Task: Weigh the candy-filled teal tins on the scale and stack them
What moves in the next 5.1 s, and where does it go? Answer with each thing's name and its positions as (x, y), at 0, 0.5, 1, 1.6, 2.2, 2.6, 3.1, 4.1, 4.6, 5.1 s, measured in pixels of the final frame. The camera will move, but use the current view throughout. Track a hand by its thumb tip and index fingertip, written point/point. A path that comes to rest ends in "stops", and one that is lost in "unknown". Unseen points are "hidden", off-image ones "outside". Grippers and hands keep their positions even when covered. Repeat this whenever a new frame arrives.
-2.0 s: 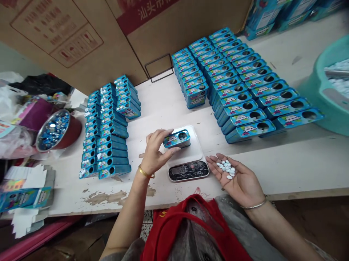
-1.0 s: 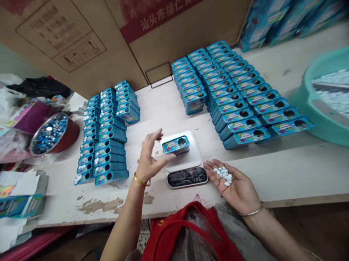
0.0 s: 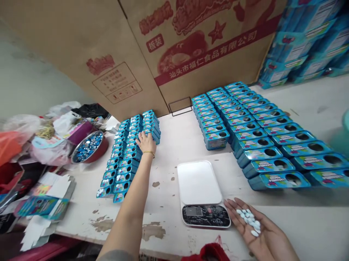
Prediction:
teal candy tin: (148, 138) (194, 170) (197, 168) (197, 168) (188, 182) (191, 183) (184, 191) stops
handful of white candies: (250, 221) (260, 238) (265, 253) (247, 256) (215, 234) (208, 212) (207, 215) (252, 255) (243, 251) (226, 250)
left hand: (153, 141)/(151, 136) (199, 177)/(195, 175) (178, 159)/(180, 163) (176, 172)/(178, 176) (184, 206)/(172, 178) (188, 202)/(200, 197) (183, 207)/(193, 201) (156, 203)/(156, 197) (162, 210)/(161, 204) (215, 242)/(220, 242)
right hand: (245, 210)/(237, 199) (255, 225)/(246, 213) (259, 237)/(252, 226) (236, 239)/(230, 231) (212, 216)/(205, 215) (209, 196)/(206, 202) (204, 199)/(204, 203) (251, 242)/(239, 224) (241, 239)/(229, 221) (224, 233)/(214, 220)

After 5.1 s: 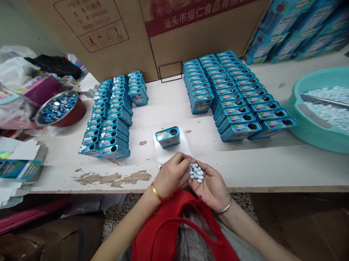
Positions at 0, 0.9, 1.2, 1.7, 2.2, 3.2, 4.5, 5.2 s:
teal candy tin: (168, 137) (168, 137) (168, 137) (168, 137) (173, 128) (202, 109) stops
teal candy tin: (139, 97) (139, 97) (139, 97) (139, 97) (139, 97) (134, 92) (170, 138) (170, 138)
handful of white candies: (196, 173) (216, 169) (218, 174) (216, 177) (204, 168) hidden (213, 189) (199, 156)
left hand: (189, 168)/(192, 168) (150, 136)/(150, 136) (145, 144)/(145, 145) (149, 143)/(149, 144) (175, 133)/(173, 123) (139, 97)/(141, 96) (208, 183)/(209, 179) (189, 145)/(192, 144)
right hand: (196, 163)/(190, 156) (216, 161)/(210, 154) (215, 163)/(210, 160) (210, 166)/(206, 163) (201, 157)/(196, 156) unknown

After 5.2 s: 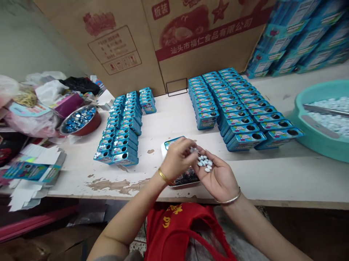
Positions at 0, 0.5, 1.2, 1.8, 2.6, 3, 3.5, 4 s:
handful of white candies: (204, 163) (212, 166) (229, 182) (214, 181) (224, 201) (223, 201) (219, 196) (225, 192)
left hand: (195, 152)/(198, 151) (181, 139)/(182, 139) (156, 145)/(154, 144) (191, 150)/(192, 144) (223, 198)/(219, 195) (221, 196)/(218, 194) (182, 144)/(182, 141) (167, 141)/(167, 139)
right hand: (204, 154)/(201, 147) (212, 157)/(206, 151) (230, 173)/(224, 164) (212, 170)/(205, 164) (215, 187)/(216, 184) (215, 189)/(214, 185) (215, 185)/(207, 180) (221, 182)/(215, 177)

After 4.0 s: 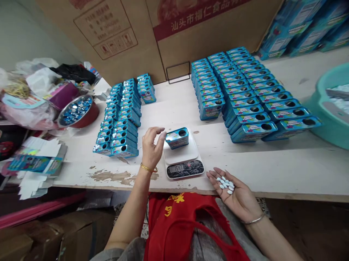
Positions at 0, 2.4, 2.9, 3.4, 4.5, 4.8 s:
handful of white candies: (226, 185) hidden (226, 186) (223, 194) (224, 173) (229, 177)

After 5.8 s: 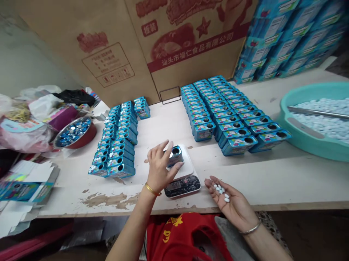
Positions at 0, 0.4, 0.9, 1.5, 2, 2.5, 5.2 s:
teal candy tin: (172, 156) (204, 134) (207, 139) stops
teal candy tin: (143, 111) (143, 111) (138, 107) (161, 135) (173, 158) stops
handful of white candies: (221, 192) (221, 188) (221, 189) (220, 190) (220, 196) (223, 214) hidden
left hand: (179, 163)/(175, 147) (207, 140)/(207, 129) (149, 111)/(145, 104) (163, 134)/(161, 133) (203, 184)/(200, 170) (217, 207)/(217, 203) (152, 176)/(153, 178)

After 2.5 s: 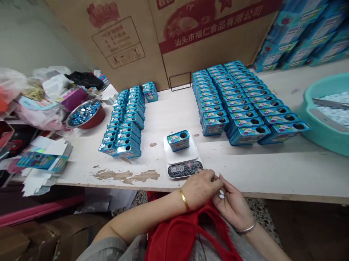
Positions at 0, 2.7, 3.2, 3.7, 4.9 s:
handful of white candies: (221, 194) hidden hidden (281, 103) (209, 159)
left hand: (217, 187)/(217, 184) (157, 156)/(157, 158) (161, 162)/(162, 164) (159, 163)/(160, 164) (173, 155)/(166, 141)

